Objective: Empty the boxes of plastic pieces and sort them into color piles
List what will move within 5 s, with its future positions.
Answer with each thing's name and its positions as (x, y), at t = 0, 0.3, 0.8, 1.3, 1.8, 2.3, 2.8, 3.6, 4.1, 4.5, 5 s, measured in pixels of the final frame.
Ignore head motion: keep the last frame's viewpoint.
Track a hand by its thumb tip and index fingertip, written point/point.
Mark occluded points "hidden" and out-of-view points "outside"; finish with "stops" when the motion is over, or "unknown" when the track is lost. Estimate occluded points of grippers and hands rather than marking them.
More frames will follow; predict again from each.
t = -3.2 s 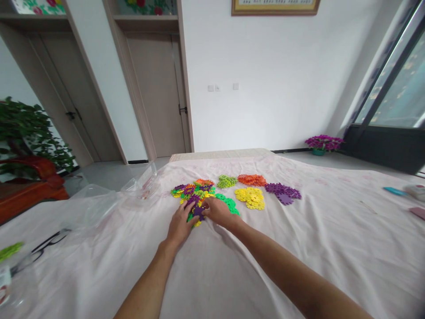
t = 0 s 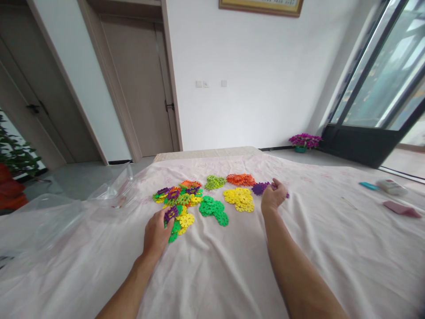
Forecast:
yellow plastic snowflake disc: (187, 219) (187, 219) (187, 219) (224, 191) hidden hidden hidden hidden hidden hidden hidden
green plastic flower disc: hidden hidden hidden hidden hidden hidden hidden (175, 229) (175, 229) (176, 227) (190, 217)
purple plastic snowflake disc: (171, 213) (167, 214) (166, 214) (166, 214) (165, 215) (159, 215) stops
left hand: (170, 218)/(169, 209) (167, 218)/(168, 209) (167, 219)/(169, 210) (167, 219)/(169, 210) (166, 219)/(169, 210) (162, 218)/(164, 210) stops
right hand: (272, 186)/(274, 178) (215, 194)/(210, 193) (188, 222)/(192, 216) (225, 189)/(226, 189) (222, 190)/(219, 189) (177, 232)/(171, 230) (176, 234)/(174, 233) (213, 197)/(208, 195) (176, 235)/(174, 226) (175, 235)/(177, 230) (184, 217)/(185, 219)

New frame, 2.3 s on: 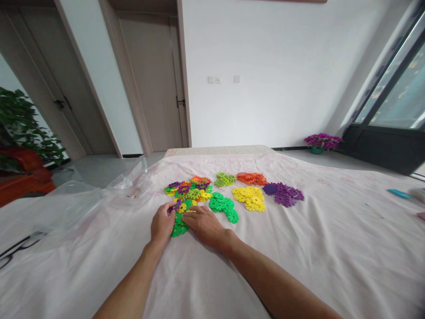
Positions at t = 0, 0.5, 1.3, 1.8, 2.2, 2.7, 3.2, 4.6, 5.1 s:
green plastic flower disc: hidden hidden (185, 222) (185, 222) (187, 220) (200, 212) (213, 205) hidden hidden
yellow plastic snowflake disc: (191, 221) (191, 221) (191, 221) (191, 221) (191, 221) (191, 221) (191, 221) (233, 187) hidden
left hand: (173, 210)/(175, 203) (173, 210)/(176, 204) (172, 210)/(176, 204) (172, 210)/(177, 204) (172, 210)/(177, 205) (172, 210)/(177, 205) (172, 210)/(177, 205) (172, 210)/(177, 206) (203, 206)/(207, 191)
right hand: (188, 225)/(182, 223) (187, 227)/(185, 226) (224, 194)/(219, 191) (187, 228)/(185, 219) (186, 228)/(188, 223) (195, 211)/(196, 213) (211, 199)/(210, 199) (237, 186)/(237, 193) (225, 193)/(224, 189)

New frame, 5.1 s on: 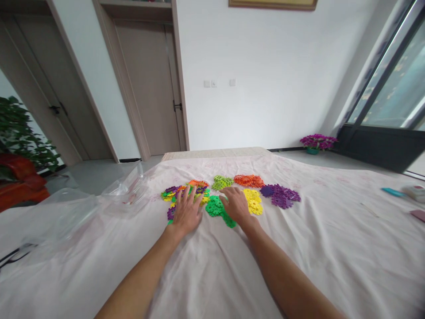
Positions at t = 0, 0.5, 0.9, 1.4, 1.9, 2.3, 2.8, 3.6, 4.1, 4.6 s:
yellow plastic snowflake disc: hidden hidden (192, 201) (191, 201) (207, 193) (232, 192) hidden hidden hidden hidden
green plastic flower disc: hidden hidden (200, 198) (200, 198) (200, 198) (200, 198) (200, 199) (209, 200) hidden hidden
lime plastic snowflake disc: hidden hidden hidden hidden (192, 204) (192, 204) (192, 204) (192, 204) (193, 205) (210, 187)
left hand: (200, 210)/(204, 195) (198, 203)/(203, 197) (186, 203)/(192, 200) (182, 225)/(173, 205) (180, 220)/(174, 205) (180, 220)/(174, 205) (179, 220)/(175, 205) (157, 212)/(159, 206) (160, 215)/(163, 209) (160, 215)/(163, 209)
right hand: (222, 197)/(220, 192) (213, 206)/(213, 199) (213, 198)/(210, 198) (193, 208)/(194, 201) (210, 190)/(207, 190) (236, 190)/(230, 187) (202, 204)/(199, 202) (211, 197)/(208, 197) (193, 213)/(194, 211) (212, 192)/(212, 192)

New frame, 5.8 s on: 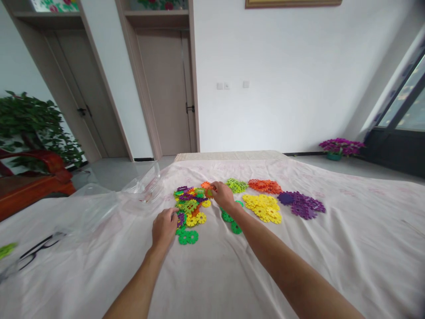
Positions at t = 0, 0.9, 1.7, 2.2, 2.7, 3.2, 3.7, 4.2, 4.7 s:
orange plastic snowflake disc: (209, 191) (264, 184) hidden hidden hidden hidden hidden hidden hidden
lime plastic snowflake disc: hidden (215, 202) (217, 197) (237, 183) hidden hidden hidden hidden hidden
green plastic flower disc: (192, 237) (192, 237) (192, 237) (192, 237) (192, 237) (192, 237) (197, 228) stops
left hand: (174, 214)/(178, 210) (175, 215)/(179, 211) (175, 215)/(179, 212) (175, 215)/(178, 211) (182, 213)/(179, 203) (187, 245)/(185, 207) (197, 232)/(188, 205) (198, 230)/(190, 206) (197, 229)/(189, 206)
right hand: (215, 191)/(212, 187) (267, 184)/(266, 178) (221, 201)/(221, 204) (240, 184)/(239, 178) (205, 195)/(205, 196) (222, 208)/(225, 196) (224, 204)/(224, 198) (232, 189)/(236, 186) (245, 195)/(242, 190)

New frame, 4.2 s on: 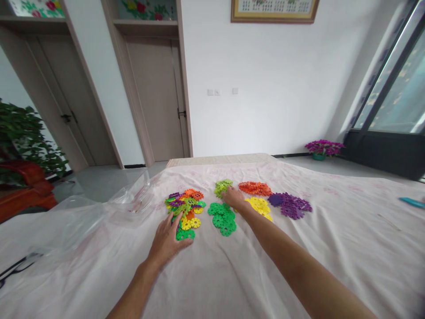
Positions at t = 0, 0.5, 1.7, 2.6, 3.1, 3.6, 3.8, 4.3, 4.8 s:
yellow plastic snowflake disc: (195, 222) (195, 222) (241, 202) hidden hidden hidden hidden hidden hidden
green plastic flower disc: (189, 234) (188, 233) (190, 231) (189, 233) (196, 225) (218, 210) hidden hidden hidden
purple plastic snowflake disc: (173, 231) (173, 231) (173, 231) (173, 231) (173, 231) (173, 231) (178, 236) (188, 242) (238, 196)
left hand: (190, 238)/(181, 213) (189, 236)/(181, 213) (166, 225)/(168, 219) (167, 226)/(170, 227) (168, 225)/(170, 228) (170, 226)/(170, 229) (175, 228)/(174, 230) (185, 228)/(183, 231) (175, 228)/(178, 223)
right hand: (223, 193)/(228, 190) (236, 199)/(234, 194) (242, 197)/(239, 194) (189, 241)/(192, 231) (198, 225)/(199, 227) (222, 204)/(220, 204) (209, 213)/(208, 214) (194, 235)/(195, 233) (243, 195)/(242, 194)

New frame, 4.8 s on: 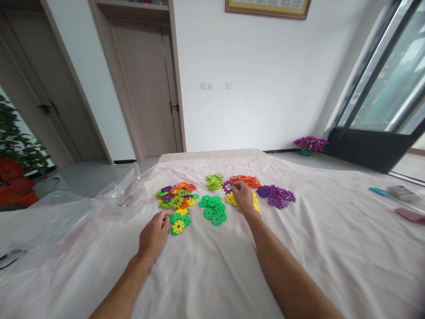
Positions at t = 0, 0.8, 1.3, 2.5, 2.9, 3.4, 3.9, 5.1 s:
yellow plastic snowflake disc: (182, 211) (182, 211) (182, 211) (182, 211) (185, 214) (192, 209) (236, 191) hidden
left hand: (166, 219)/(170, 215) (166, 220)/(170, 216) (166, 221)/(171, 216) (180, 227)/(177, 221) (180, 229)/(181, 227) (178, 226)/(180, 226) (173, 222)/(177, 221) (181, 223)/(182, 214)
right hand: (233, 187)/(232, 186) (212, 197)/(209, 195) (179, 235)/(181, 230) (210, 201)/(205, 200) (186, 224)/(188, 219) (198, 208)/(195, 208) (239, 187)/(238, 185) (199, 204)/(197, 203)

